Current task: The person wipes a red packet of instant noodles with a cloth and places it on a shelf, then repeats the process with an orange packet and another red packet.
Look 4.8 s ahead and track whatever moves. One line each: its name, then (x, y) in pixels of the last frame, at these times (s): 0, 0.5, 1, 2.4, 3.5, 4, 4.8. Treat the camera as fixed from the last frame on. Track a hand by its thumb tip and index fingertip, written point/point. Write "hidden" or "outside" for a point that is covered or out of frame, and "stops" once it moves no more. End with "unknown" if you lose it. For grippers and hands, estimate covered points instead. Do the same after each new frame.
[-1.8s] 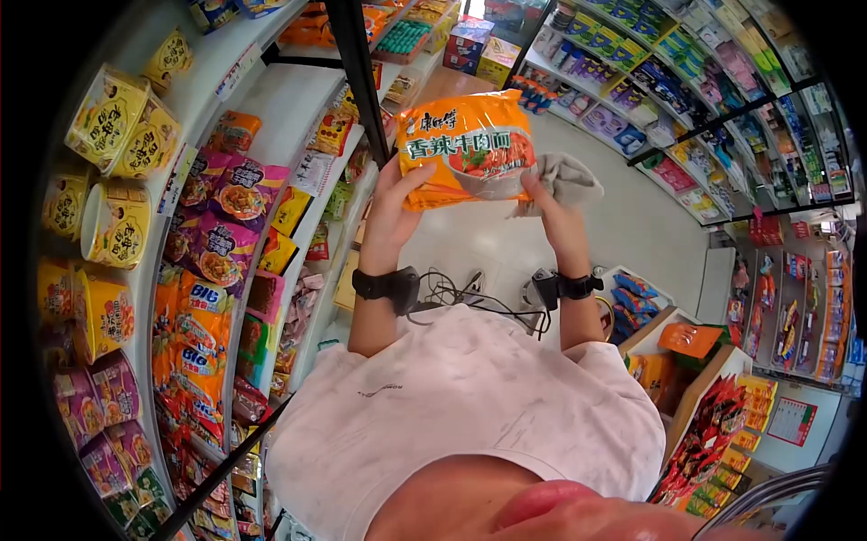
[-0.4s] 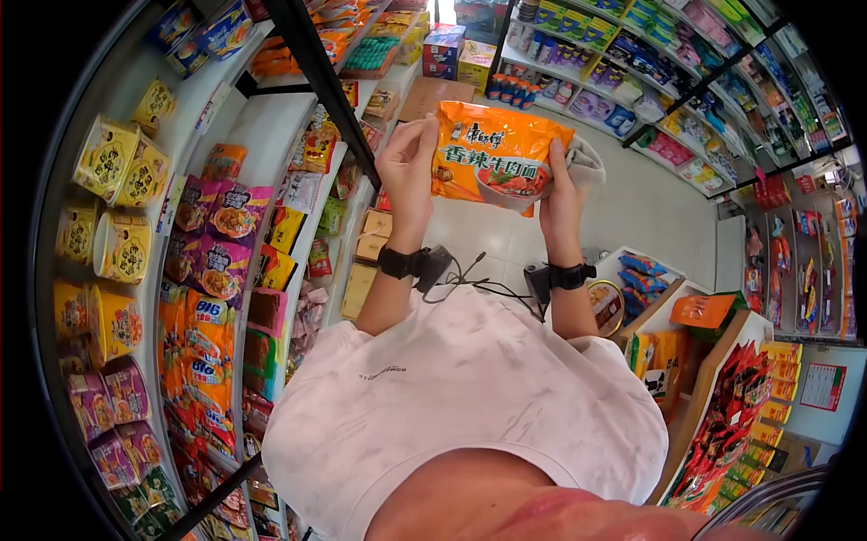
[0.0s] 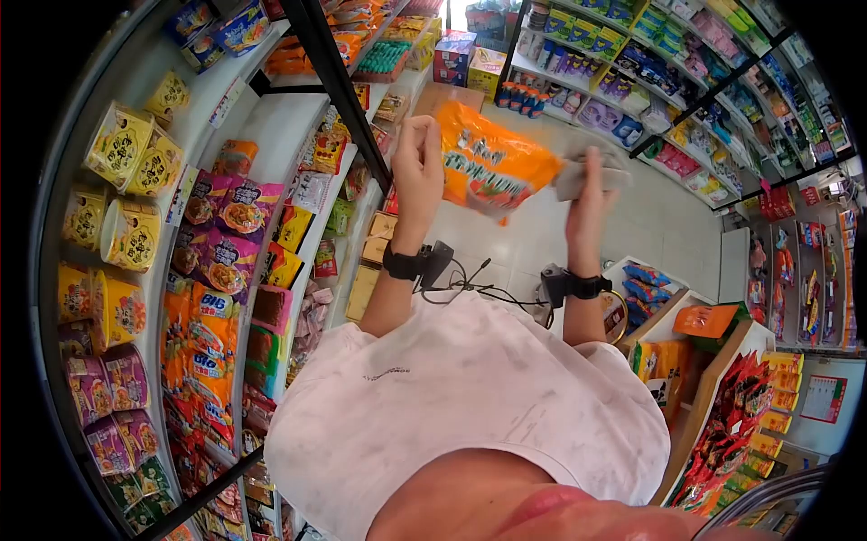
orange spicy beef noodle packet: (493, 162) (506, 184) (521, 181) (569, 173) (588, 168) (495, 202) (595, 292)
grey cleaning cloth: (592, 173) (530, 176) (531, 187) (639, 204) (592, 230) (530, 259) (602, 349)
left hand: (436, 127)/(439, 127) (496, 152)/(492, 145) (511, 149)/(509, 141) (555, 163)/(548, 148) (570, 176)/(558, 155) (456, 203)/(467, 188) (587, 329)/(580, 275)
right hand: (588, 152)/(587, 145) (555, 175)/(539, 131) (534, 169)/(540, 154) (656, 204)/(638, 188) (599, 220)/(586, 214) (531, 249)/(520, 240) (606, 351)/(613, 333)

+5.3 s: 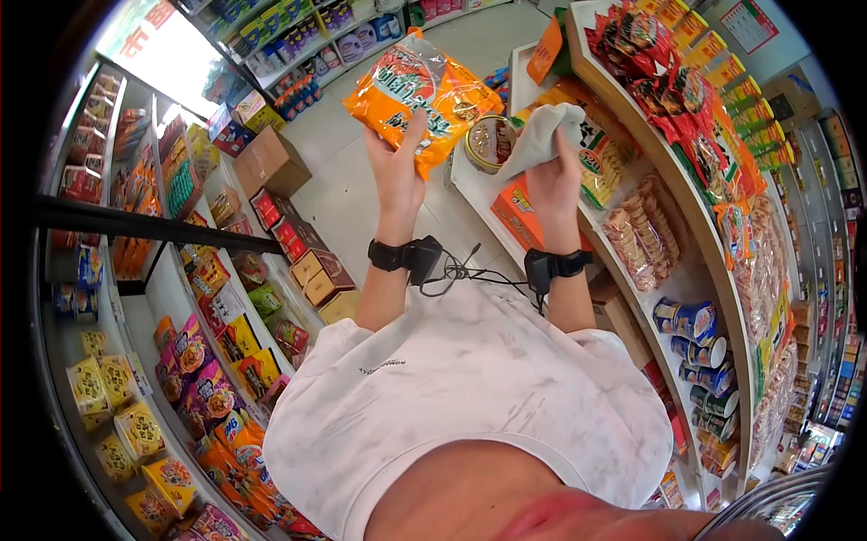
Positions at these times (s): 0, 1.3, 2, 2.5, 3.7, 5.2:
orange spicy beef noodle packet: (421, 99) (555, 92) (493, 84) (523, 100) (551, 118) (481, 146)
grey cleaning cloth: (543, 137) (608, 171) (608, 165) (591, 178) (607, 178) (500, 209)
left hand: (425, 117)/(399, 97) (561, 148)/(528, 74) (506, 127)/(469, 80) (537, 149)/(496, 90) (544, 178)/(519, 88) (438, 144)/(460, 139)
right hand: (558, 129)/(543, 112) (615, 164)/(605, 151) (618, 173)/(621, 152) (567, 164)/(578, 151) (609, 176)/(593, 173) (479, 193)/(507, 154)

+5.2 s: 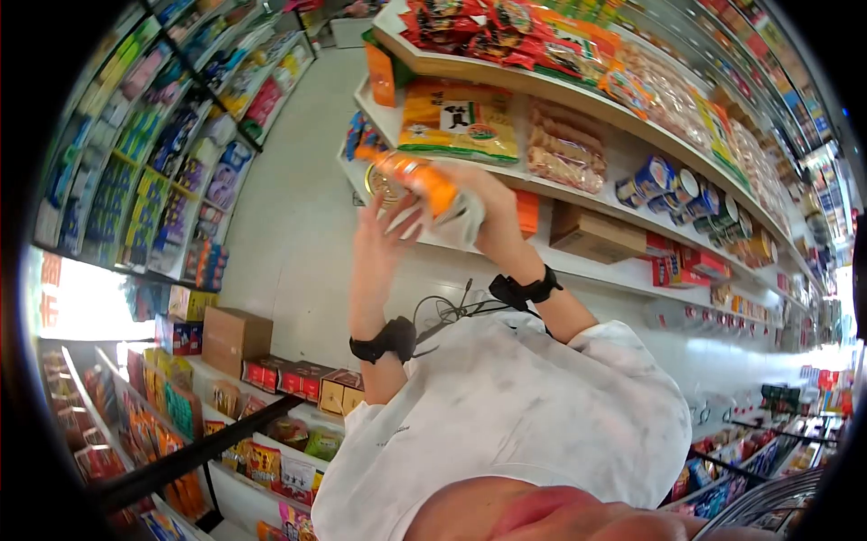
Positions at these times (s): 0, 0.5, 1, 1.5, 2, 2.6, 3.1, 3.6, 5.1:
orange spicy beef noodle packet: (413, 181) (492, 180) (576, 166) (585, 155) (547, 143) (517, 146) (467, 170) (563, 164) (574, 103)
grey cleaning cloth: (465, 216) (550, 192) (644, 190) (658, 185) (638, 174) (570, 147) (505, 130) (632, 155) (677, 124)
orange BIG noodle packet: (627, 92) (627, 92) (627, 92) (627, 92) (627, 92) (627, 92) (627, 92) (627, 92) (695, 105)
left hand: (379, 206)/(388, 190) (479, 172)/(478, 158) (566, 150)/(563, 138) (557, 138)/(566, 131) (530, 148)/(494, 126) (542, 171)/(517, 129) (471, 207)/(481, 154) (562, 155)/(552, 143) (589, 124)/(581, 97)
right hand: (439, 218)/(438, 172) (524, 189)/(544, 144) (623, 192)/(615, 183) (639, 182)/(632, 175) (616, 170)/(616, 161) (541, 135)/(521, 121) (494, 148)/(476, 144) (623, 145)/(606, 142) (719, 129)/(700, 106)

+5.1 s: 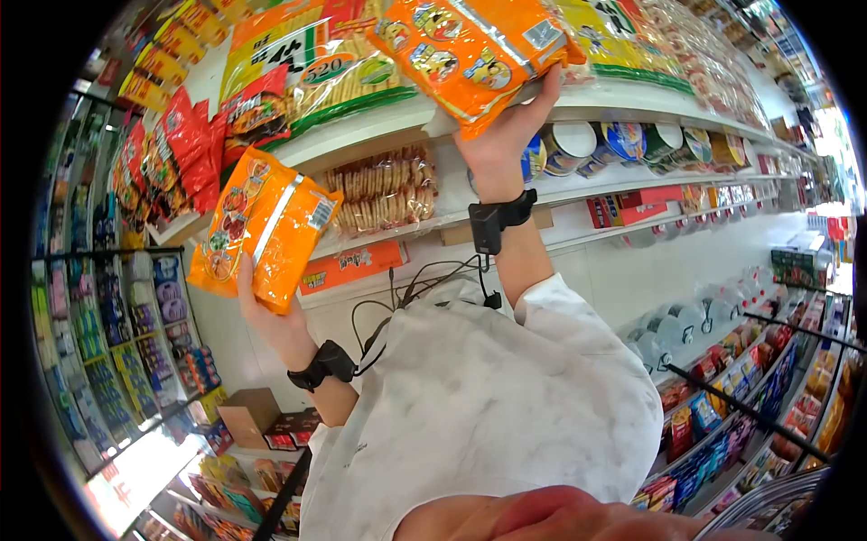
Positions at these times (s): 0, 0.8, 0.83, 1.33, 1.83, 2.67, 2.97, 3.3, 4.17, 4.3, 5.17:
orange spicy beef noodle packet: (266, 227) (264, 212) (261, 215) (271, 106) (311, 85) hidden hidden hidden hidden hidden hidden
grey cleaning cloth: (447, 122) (470, 51) (438, 48) (453, 69) (530, 54) (298, 213) (243, 396) (266, 505) outside outside outside
orange BIG noodle packet: (474, 51) (412, 14) (383, 11) (331, 89) (331, 89) hidden hidden hidden hidden hidden hidden
left hand: (281, 270)/(244, 252) (265, 257)/(243, 243) (267, 257)/(242, 243) (292, 148)/(247, 115) (390, 131)/(357, 81) outside outside outside outside outside outside
right hand: (564, 73)/(504, 33) (409, 61)/(438, 20) (382, 71)/(420, 19) (453, 57)/(467, 46) (496, 55)/(521, 39) (281, 229)/(303, 184) (230, 396)/(226, 384) (276, 512)/(263, 502) outside outside outside

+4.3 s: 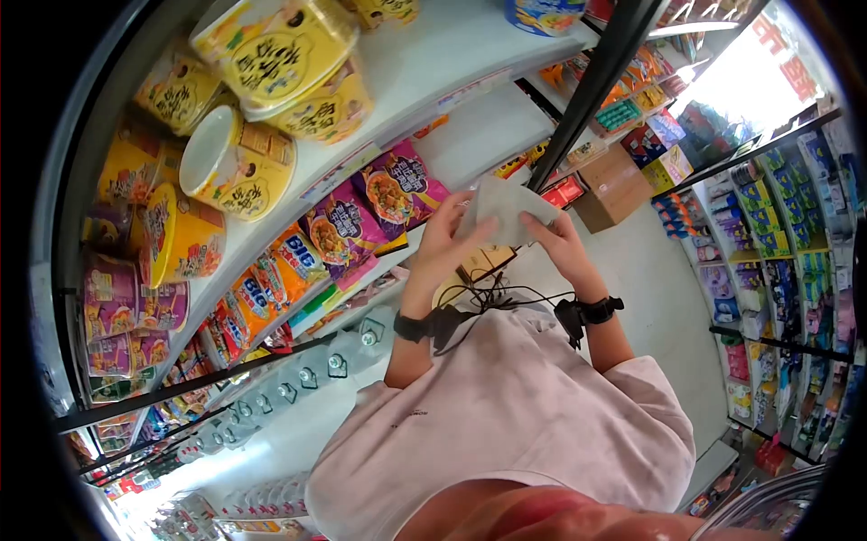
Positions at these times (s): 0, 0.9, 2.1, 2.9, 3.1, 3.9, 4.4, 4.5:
grey cleaning cloth: (505, 212) (457, 117) (579, 215) (641, 423) (634, 456) (655, 492) (640, 483) (661, 493)
orange spicy beef noodle packet: (431, 127) (431, 127) (517, 206) (605, 338) (608, 374) (596, 418) (601, 433) (605, 437)
left hand: (488, 219)/(479, 194) (450, 187)/(431, 182) (522, 194)/(541, 188) (628, 353)/(636, 348) (638, 410)/(641, 399) (629, 473)/(632, 459) (616, 493)/(628, 480) (616, 490)/(628, 476)
right hand: (525, 215)/(514, 204) (436, 94)/(436, 89) (563, 227)/(582, 200) (627, 419)/(637, 398) (626, 453)/(635, 438) (647, 497)/(662, 493) (633, 481)/(648, 477) (644, 494)/(660, 494)

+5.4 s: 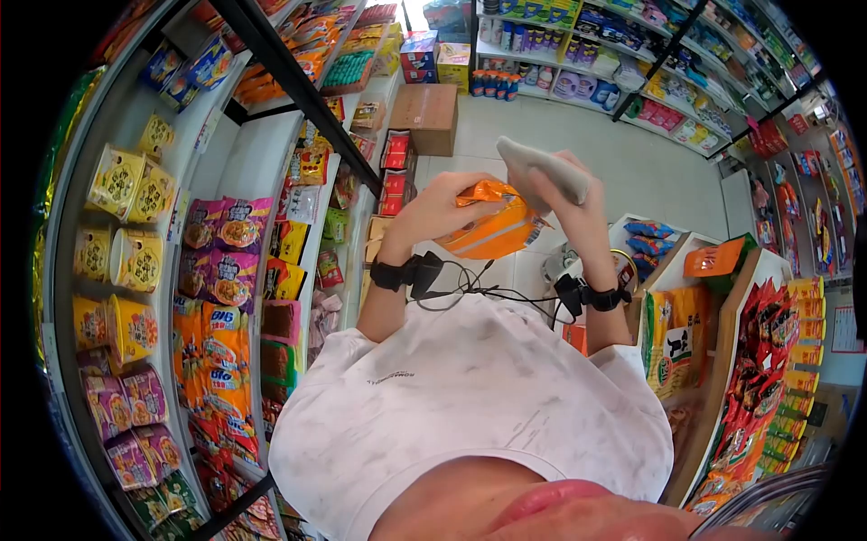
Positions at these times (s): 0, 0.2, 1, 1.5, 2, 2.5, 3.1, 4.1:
grey cleaning cloth: (542, 173) (517, 190) (484, 166) (514, 197) (511, 235) (662, 294) (684, 396) (642, 498)
orange spicy beef noodle packet: (489, 220) (481, 231) (457, 229) (445, 206) (491, 193) (633, 291) (669, 359) (616, 452)
left hand: (500, 208)/(503, 190) (497, 218)/(502, 198) (471, 183)/(471, 179) (408, 171)/(423, 175) (472, 190)/(507, 202) (628, 302)/(631, 286) (657, 359)/(663, 336) (606, 436)/(624, 413)
right hand: (532, 182)/(532, 166) (516, 206)/(508, 185) (461, 188)/(452, 155) (486, 189)/(482, 182) (493, 263)/(481, 218) (659, 298)/(651, 273) (682, 381)/(681, 369) (642, 486)/(648, 482)

